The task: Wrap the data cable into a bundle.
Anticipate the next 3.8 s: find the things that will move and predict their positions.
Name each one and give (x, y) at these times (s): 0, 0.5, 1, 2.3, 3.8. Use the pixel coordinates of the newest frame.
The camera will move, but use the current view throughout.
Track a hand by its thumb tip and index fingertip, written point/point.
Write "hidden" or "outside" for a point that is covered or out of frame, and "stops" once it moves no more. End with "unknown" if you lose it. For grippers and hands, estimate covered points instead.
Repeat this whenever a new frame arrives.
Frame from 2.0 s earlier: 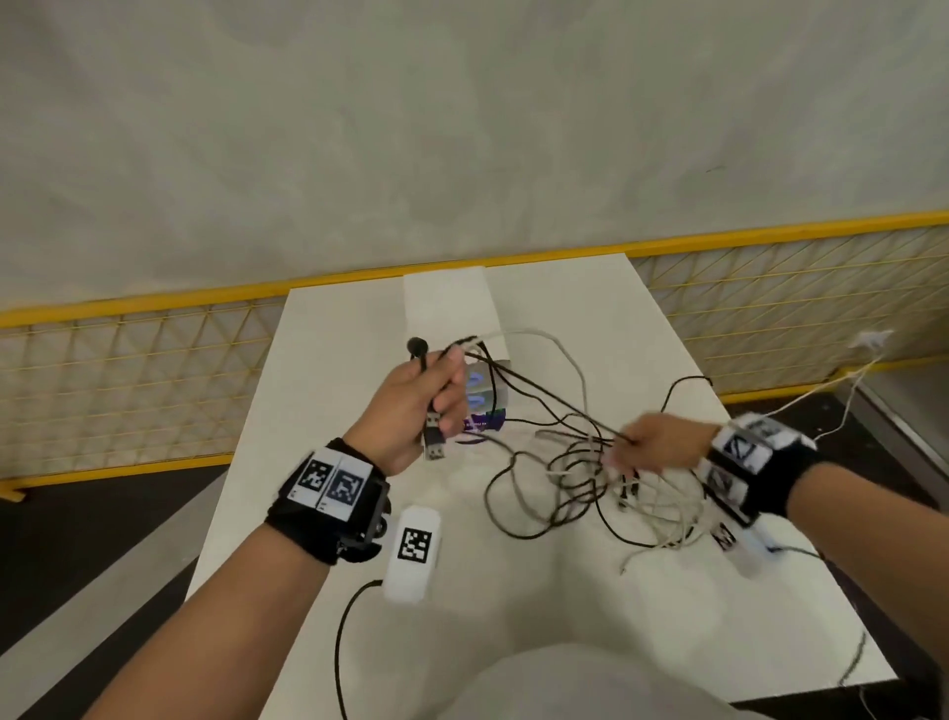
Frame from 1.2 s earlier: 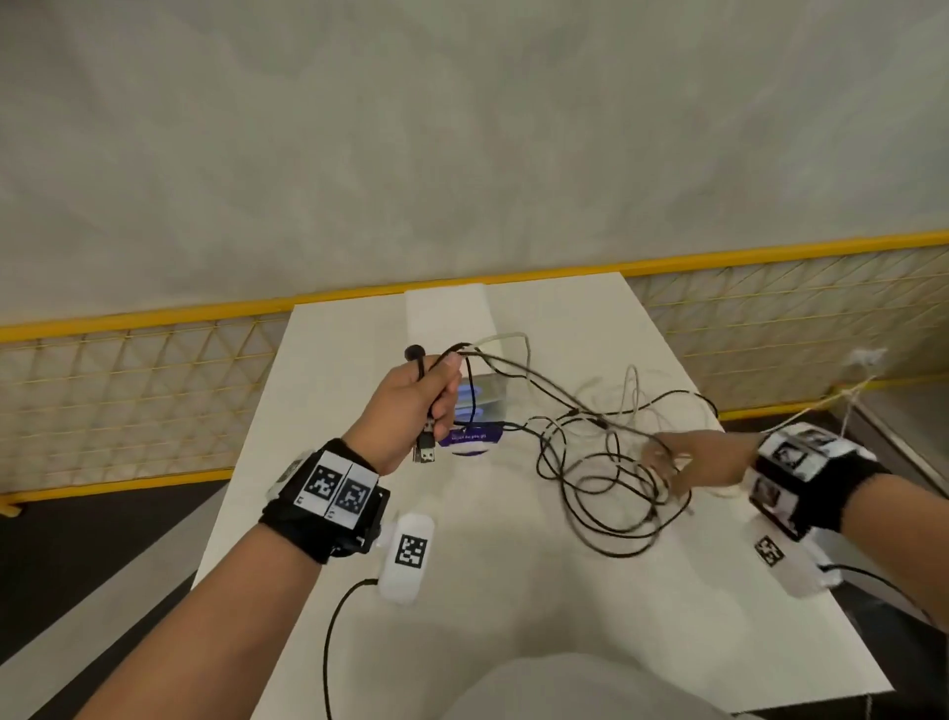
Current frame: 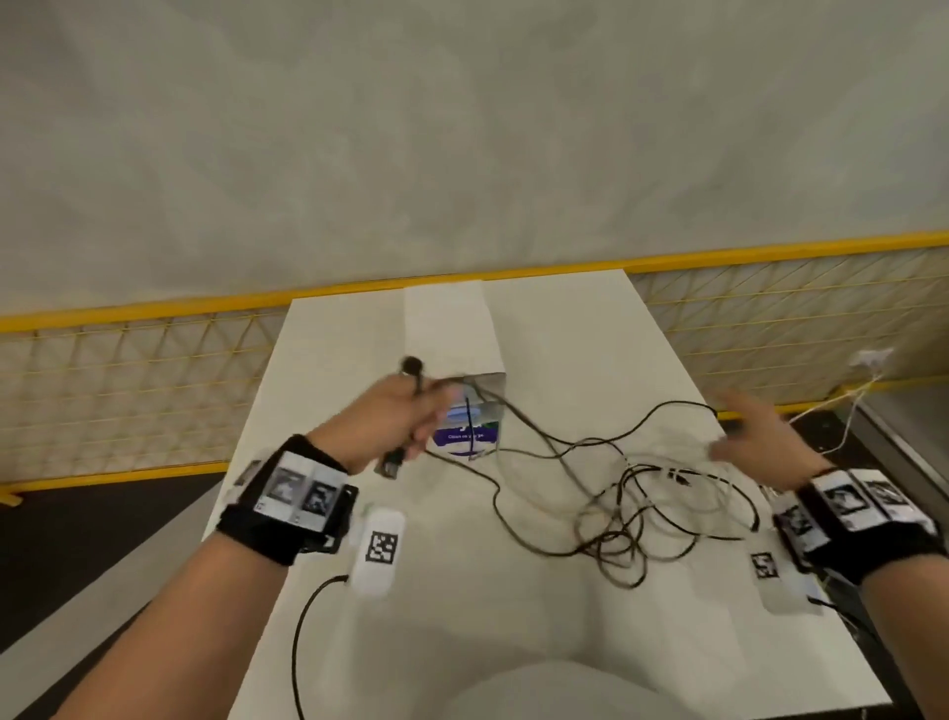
bunch of black and white data cables: (593, 490) (533, 463) (576, 394) (492, 449) (507, 458)
left hand: (454, 386)/(439, 413) (463, 477)/(424, 491) (344, 383)/(335, 439) (381, 407)/(362, 432) (386, 434)/(374, 451)
right hand: (698, 451)/(702, 393) (546, 480)/(542, 489) (624, 405)/(615, 416) (590, 519)/(583, 472) (541, 510)/(536, 494)

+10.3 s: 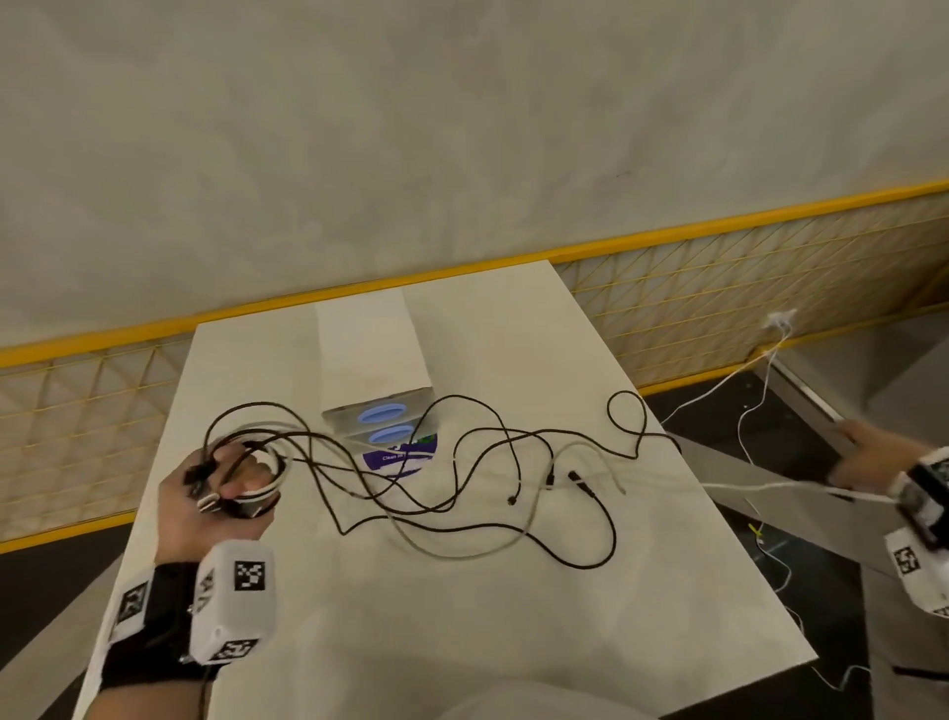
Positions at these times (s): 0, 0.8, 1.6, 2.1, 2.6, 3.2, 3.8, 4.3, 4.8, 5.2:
bunch of black and white data cables: (430, 482) (475, 497) (487, 517) (489, 487) (447, 546) (455, 453) (510, 426) (488, 426) (459, 425) (431, 424)
left hand: (234, 439)/(255, 437) (295, 395)/(299, 424) (411, 554)/(363, 580) (381, 553)/(343, 582) (410, 569)/(394, 478) (393, 473)/(346, 515) (275, 431)/(257, 476) unknown
right hand: (802, 497)/(831, 433) (567, 518)/(532, 473) (466, 541)/(471, 541) (494, 491)/(533, 492) (402, 507)/(460, 507) (452, 456)/(508, 465) (713, 408)/(736, 412) unknown

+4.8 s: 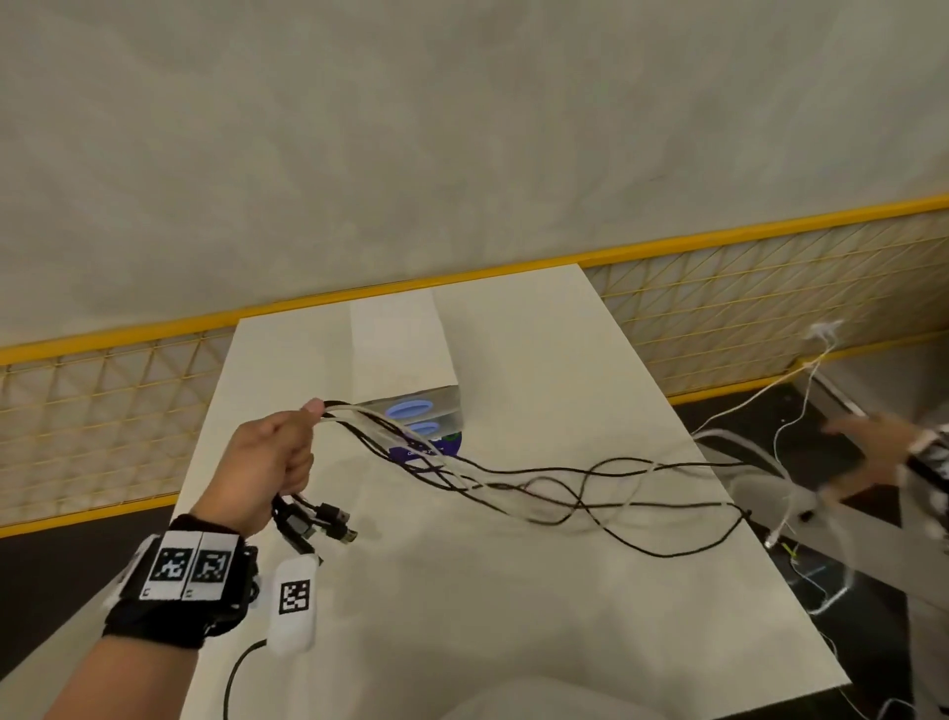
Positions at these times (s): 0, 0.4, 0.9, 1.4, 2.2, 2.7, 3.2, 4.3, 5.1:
bunch of black and white data cables: (483, 419) (456, 416) (520, 388) (558, 451) (454, 380) (421, 432) (430, 424) (456, 446) (414, 404)

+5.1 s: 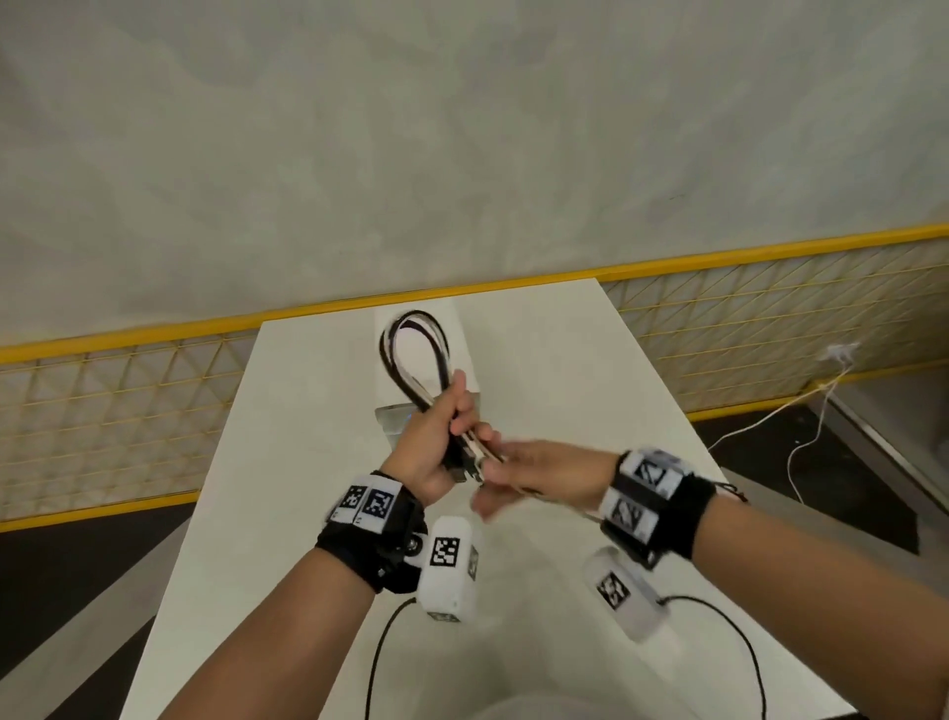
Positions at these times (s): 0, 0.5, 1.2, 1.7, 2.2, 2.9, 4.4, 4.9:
bunch of black and white data cables: (445, 408) (425, 431) (477, 457) (476, 422) (469, 397) (469, 406) (405, 397) (488, 478)
left hand: (463, 371)/(462, 409) (406, 379)/(429, 409) (434, 392)/(494, 476) (484, 441)/(471, 458) (477, 413)/(465, 424) (507, 407)/(515, 426) (416, 372)/(422, 394) (503, 447)/(507, 514)
right hand: (470, 477)/(468, 465) (551, 526)/(578, 520) (449, 408)/(508, 386) (496, 385)/(477, 377) (456, 294)/(481, 312) (432, 313)/(451, 299) (502, 471)/(498, 477) (494, 428)/(481, 408)

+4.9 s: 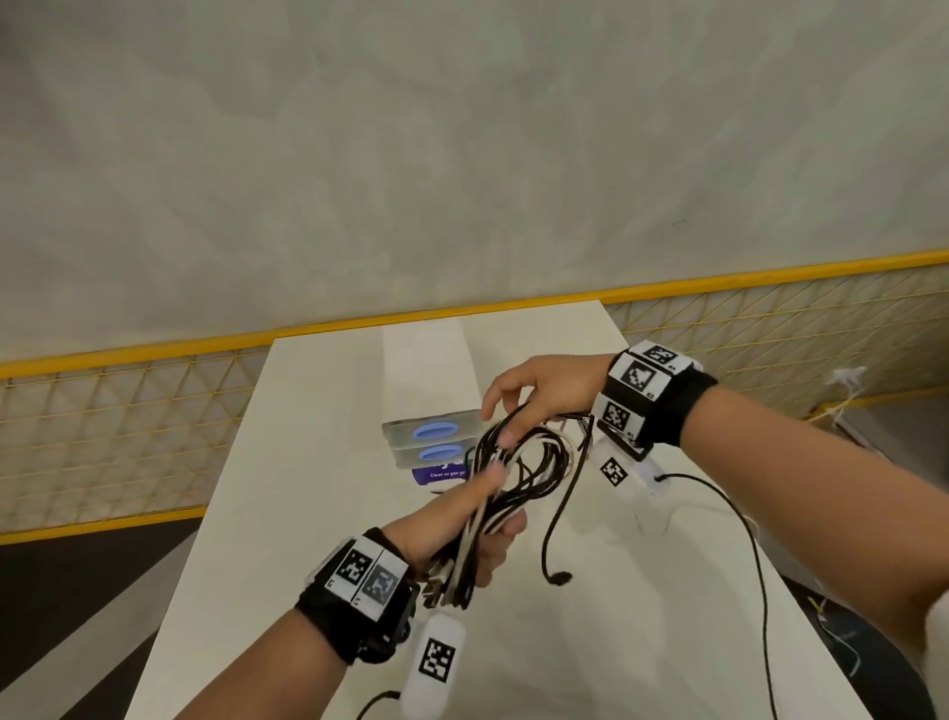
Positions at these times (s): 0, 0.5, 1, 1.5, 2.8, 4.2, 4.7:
bunch of black and white data cables: (489, 490) (485, 491) (476, 464) (457, 429) (423, 443) (415, 468) (396, 464)
left hand: (504, 458)/(507, 526) (497, 504)/(500, 542) (508, 491)/(506, 504) (504, 451)/(500, 431) (455, 423)/(468, 433) (451, 467)/(431, 480) (432, 458)/(410, 469)
right hand: (496, 441)/(484, 423) (512, 480)/(469, 446) (503, 433)/(488, 425) (462, 395)/(453, 378) (529, 369)/(524, 389) (741, 410)/(763, 423) (788, 448)/(825, 467)

